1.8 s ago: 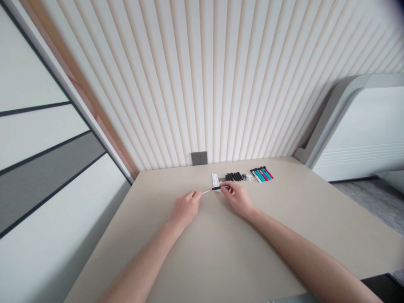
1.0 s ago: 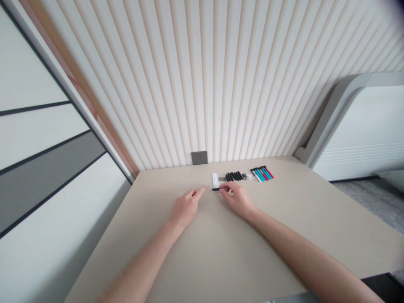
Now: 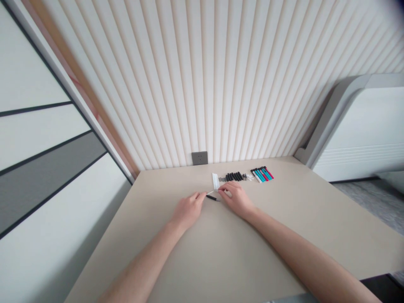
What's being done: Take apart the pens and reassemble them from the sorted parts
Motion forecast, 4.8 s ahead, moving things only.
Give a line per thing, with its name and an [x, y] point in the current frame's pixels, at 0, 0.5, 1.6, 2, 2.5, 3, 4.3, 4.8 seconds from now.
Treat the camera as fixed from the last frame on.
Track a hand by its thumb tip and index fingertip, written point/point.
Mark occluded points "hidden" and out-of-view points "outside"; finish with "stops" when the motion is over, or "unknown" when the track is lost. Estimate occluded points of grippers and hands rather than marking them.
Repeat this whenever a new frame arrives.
right hand: [221, 190]/[220, 193] [227, 179]/[228, 181] [225, 181]/[223, 182] [225, 181]/[223, 182] [226, 180]/[225, 181] [226, 179]/[227, 182] [225, 180]/[223, 180] [229, 181]/[227, 183]

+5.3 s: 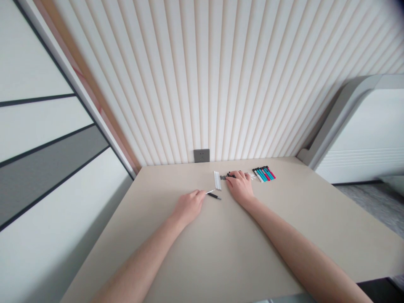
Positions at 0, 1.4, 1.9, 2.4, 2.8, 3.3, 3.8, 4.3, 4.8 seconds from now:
small silver pen tip: [220, 199] [220, 199] [220, 199] [220, 199] [220, 199] [220, 199] [220, 199] [218, 194] [216, 190]
right hand: [229, 179]/[227, 181] [228, 177]/[227, 179] [228, 177]/[226, 179] [228, 177]/[225, 177] [225, 178]/[221, 176] [225, 177]/[221, 175] [229, 179]/[225, 180] [217, 198]/[218, 199] [217, 192]/[214, 190]

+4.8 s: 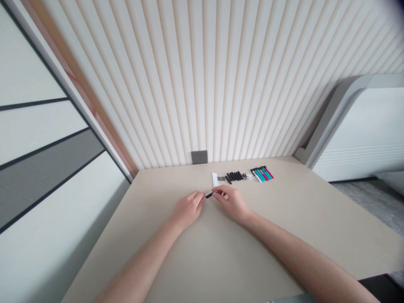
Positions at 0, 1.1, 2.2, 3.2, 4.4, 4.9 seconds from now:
small silver pen tip: [214, 192] [215, 193] [215, 188] [248, 177] hidden hidden
right hand: [215, 194]/[212, 192] [216, 190]/[217, 201] [216, 190]/[214, 185] [251, 181]/[249, 179] [230, 181]/[229, 183] [227, 182]/[224, 181]

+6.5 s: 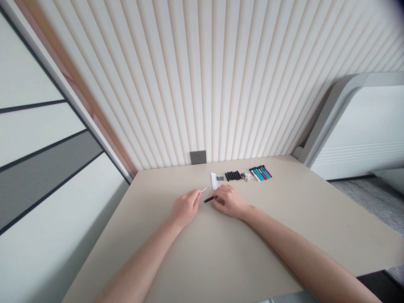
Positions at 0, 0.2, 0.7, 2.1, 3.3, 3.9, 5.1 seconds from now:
black pen grip section: [209, 199] [208, 199] [208, 200] [222, 179] hidden hidden hidden
right hand: [214, 201]/[214, 200] [214, 202]/[215, 202] [212, 202]/[212, 202] [228, 180]/[224, 176] [223, 184]/[219, 180] [223, 183]/[217, 179] [228, 179]/[224, 171]

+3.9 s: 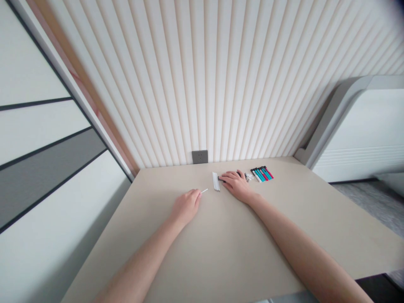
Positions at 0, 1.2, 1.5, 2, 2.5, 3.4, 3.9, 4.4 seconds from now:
right hand: [225, 183]/[219, 179] [229, 179]/[225, 171] [231, 178]/[226, 171] [233, 179]/[228, 174] [231, 179]/[228, 178] stops

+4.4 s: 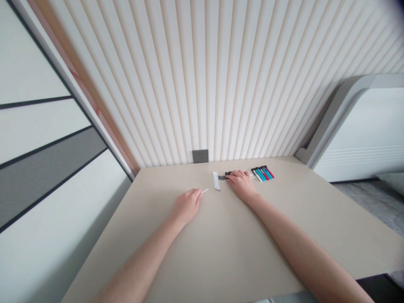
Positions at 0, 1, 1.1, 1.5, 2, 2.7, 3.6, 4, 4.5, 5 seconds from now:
white pen refill: [205, 191] [208, 193] [209, 193] [209, 189] [208, 184] [207, 178] [209, 179] [209, 179] [209, 177] [211, 176]
right hand: [229, 179]/[227, 179] [216, 194]/[211, 192] [216, 194]/[212, 194] [222, 185]/[220, 187] [222, 183]/[222, 186] [213, 195]/[212, 194] [211, 198]/[211, 191] [211, 199]/[210, 194] [212, 197]/[209, 189] [211, 197]/[210, 189]

